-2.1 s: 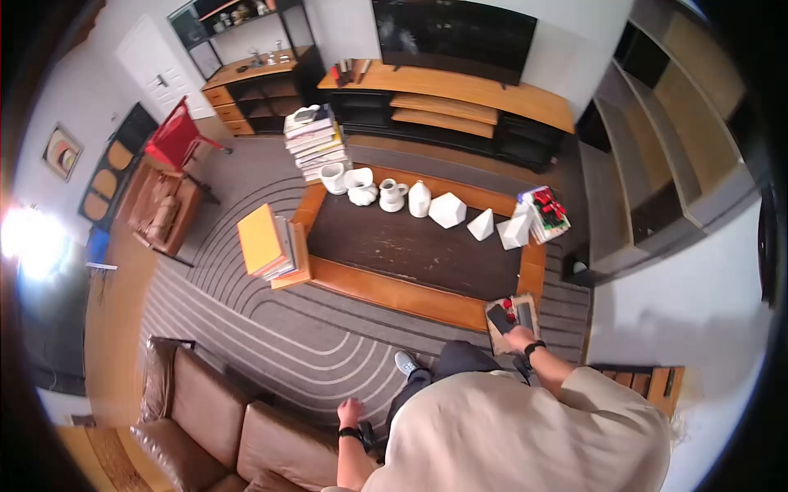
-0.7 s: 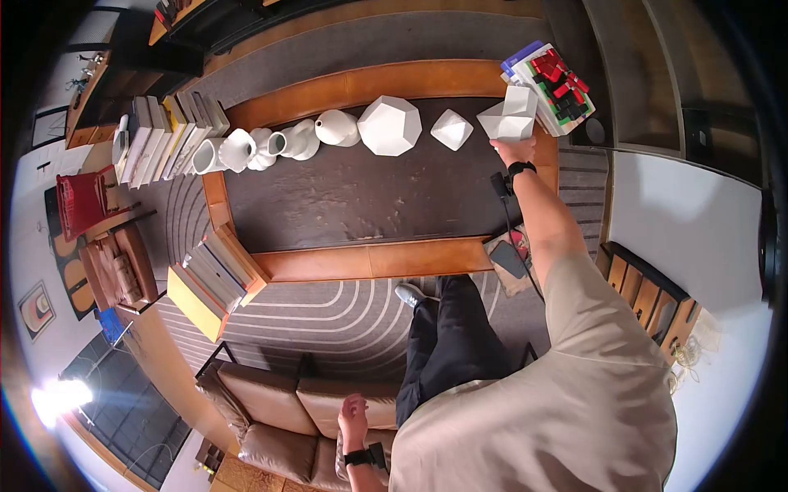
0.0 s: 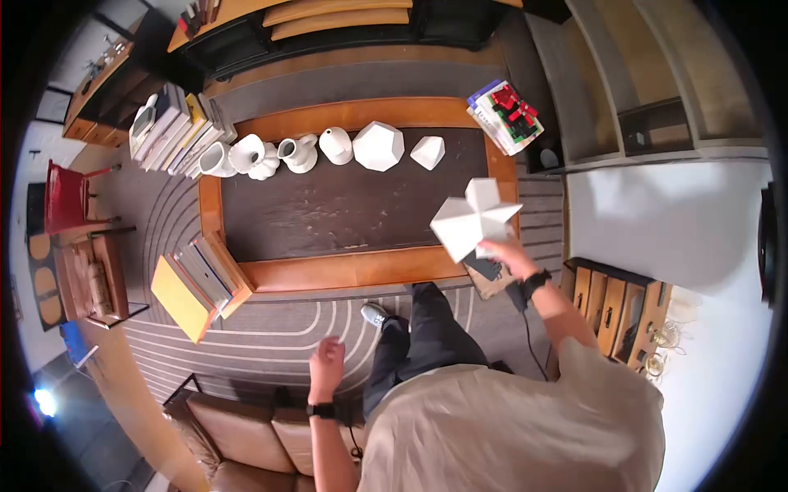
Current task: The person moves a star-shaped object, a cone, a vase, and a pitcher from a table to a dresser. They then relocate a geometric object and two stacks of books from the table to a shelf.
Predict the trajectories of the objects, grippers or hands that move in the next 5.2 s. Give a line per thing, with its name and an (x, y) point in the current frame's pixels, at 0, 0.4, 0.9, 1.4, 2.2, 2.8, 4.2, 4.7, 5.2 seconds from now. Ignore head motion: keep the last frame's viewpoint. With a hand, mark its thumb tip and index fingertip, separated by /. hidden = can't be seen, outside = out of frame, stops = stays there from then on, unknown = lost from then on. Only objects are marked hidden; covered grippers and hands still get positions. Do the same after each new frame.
white star-shaped geometric sculpture: (475, 220) (385, 345) (363, 339) (352, 326) (358, 337) (341, 324) (565, 424) (610, 408) (634, 407)
white ribbed cone: (427, 153) (427, 153) (427, 153) (427, 153) (426, 156) (435, 271) (550, 451) (572, 444) (595, 433)
left hand: (341, 346)/(337, 340) (376, 380)/(347, 335) (366, 376)/(330, 338) (356, 341)/(347, 342) (359, 348)/(362, 349) (337, 343)/(342, 337) (557, 440)/(554, 421) (605, 422)/(605, 399) (628, 414)/(641, 393)
right hand: (483, 244)/(479, 243) (425, 371)/(419, 344) (408, 358)/(400, 340) (436, 163)/(450, 151) (435, 150)/(440, 145) (475, 254)/(468, 268) (560, 469)/(552, 468) (576, 465)/(572, 461) (599, 451)/(593, 448)

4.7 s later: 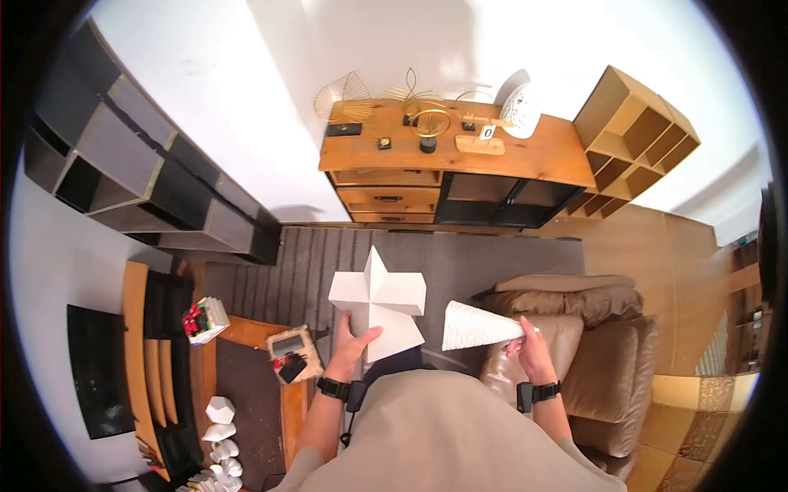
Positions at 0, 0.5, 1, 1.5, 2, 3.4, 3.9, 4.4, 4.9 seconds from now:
white star-shaped geometric sculpture: (377, 303) (428, 210) (507, 146) (500, 97) (516, 94) (552, 125) (558, 127) (541, 132) (537, 135)
white ribbed cone: (478, 327) (493, 265) (540, 201) (548, 155) (560, 128) (554, 123) stops
left hand: (378, 329)/(362, 311) (421, 237)/(396, 206) (503, 160)/(484, 134) (499, 107)/(479, 90) (523, 102)/(495, 88) (560, 139)/(535, 128) (566, 143)/(542, 128) (551, 144)/(525, 130) (545, 147)/(521, 132)
right hand: (525, 319)/(510, 330) (533, 249)/(522, 264) (569, 187)/(560, 195) (570, 135)/(565, 144) (570, 107)/(570, 113) (576, 103)/(574, 100) (577, 133)/(562, 128) (562, 142)/(552, 124) (557, 144)/(548, 126)

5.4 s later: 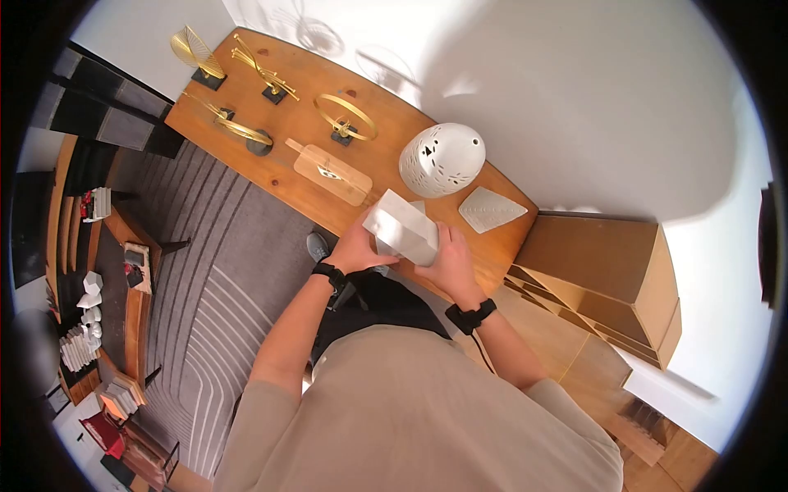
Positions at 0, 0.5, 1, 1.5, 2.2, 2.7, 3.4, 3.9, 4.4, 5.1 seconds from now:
left hand: (397, 260)/(387, 208) (274, 322)/(270, 321) (265, 341)/(268, 343) (213, 328)/(221, 331) (221, 352)/(226, 348) (213, 359)/(218, 356) (195, 387)/(199, 385) unknown
right hand: (422, 264)/(439, 224) (459, 265)/(464, 250) (308, 262)/(308, 246) (197, 245)/(200, 230) (175, 210)/(181, 206) (153, 224)/(156, 222) (128, 269)/(131, 266) unknown

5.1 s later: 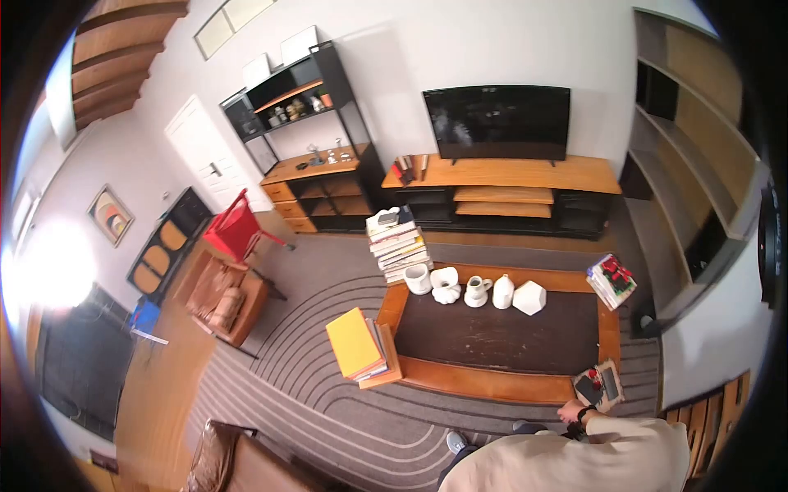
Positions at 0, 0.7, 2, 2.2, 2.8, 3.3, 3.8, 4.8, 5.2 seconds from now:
white narrow-necked vase: (502, 293) (502, 293) (499, 290) (500, 292) (481, 367) (469, 383) (442, 397) (422, 406) (405, 402)
white pitcher: (475, 292) (475, 292) (475, 292) (475, 292) (475, 292) (475, 292) (475, 292) (520, 356) (554, 405)

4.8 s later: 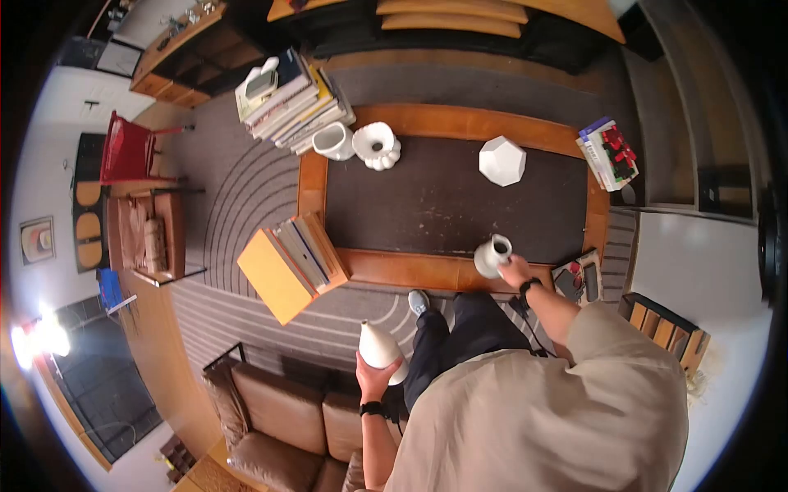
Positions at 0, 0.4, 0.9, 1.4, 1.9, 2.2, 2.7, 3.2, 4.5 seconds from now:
white narrow-necked vase: (380, 352) (360, 350) (342, 377) (407, 412) (517, 407) (555, 384) (628, 398) (653, 428) (655, 482)
white pitcher: (494, 256) (534, 331) (510, 411) (516, 435) (495, 455) (490, 458) (555, 462) (598, 467) (626, 487)
left hand: (400, 361)/(370, 348) (376, 362)/(350, 343) (364, 382)/(351, 355) (437, 407)/(431, 376) (505, 412)/(513, 379) (543, 387)/(556, 359) (616, 403)/(626, 383) (642, 432)/(654, 416) (652, 484)/(660, 477)
right hand: (497, 263)/(503, 260) (533, 340)/(538, 338) (502, 415)/(502, 416) (512, 440)/(511, 437) (493, 458)/(488, 456) (487, 457)/(481, 457) (549, 467)/(544, 468) (592, 472)/(589, 471) (620, 491)/(617, 491)

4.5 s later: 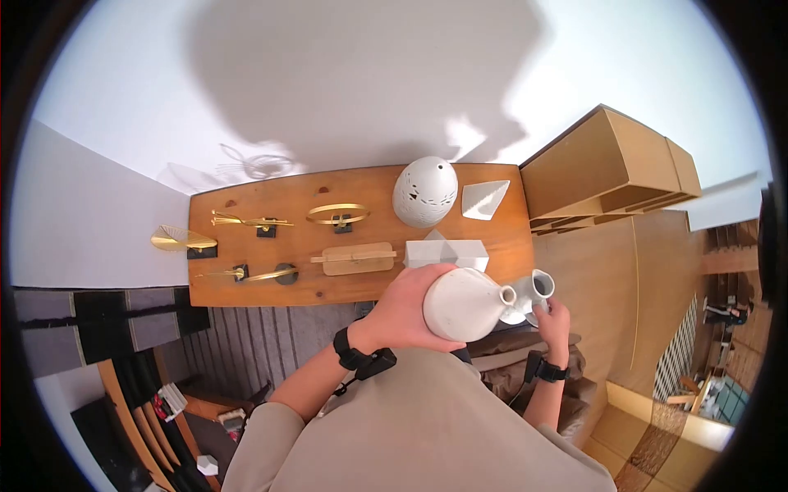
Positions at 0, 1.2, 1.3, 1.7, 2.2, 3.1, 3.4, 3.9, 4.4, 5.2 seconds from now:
white narrow-necked vase: (465, 304) (529, 254) (525, 254) (514, 249) (510, 253) (533, 240) (533, 240) hidden hidden hidden
white pitcher: (527, 295) (531, 215) (530, 215) (529, 216) (532, 218) (532, 218) (532, 218) hidden hidden hidden
left hand: (457, 341)/(455, 271) (533, 271)/(516, 238) (530, 269)/(513, 238) (521, 266)/(500, 235) (520, 268)/(497, 238) (380, 374)/(371, 374) (369, 418)/(373, 418) (349, 439)/(353, 436) (366, 454)/(368, 449) (378, 479)/(377, 479)
right hand: (537, 306)/(541, 303) (544, 224)/(543, 215) (544, 223)/(542, 214) (543, 225)/(541, 215) (551, 234)/(554, 223) (482, 285)/(482, 281) (325, 350)/(322, 346) (208, 417)/(203, 413) (207, 415)/(204, 410) (244, 407)/(245, 404)

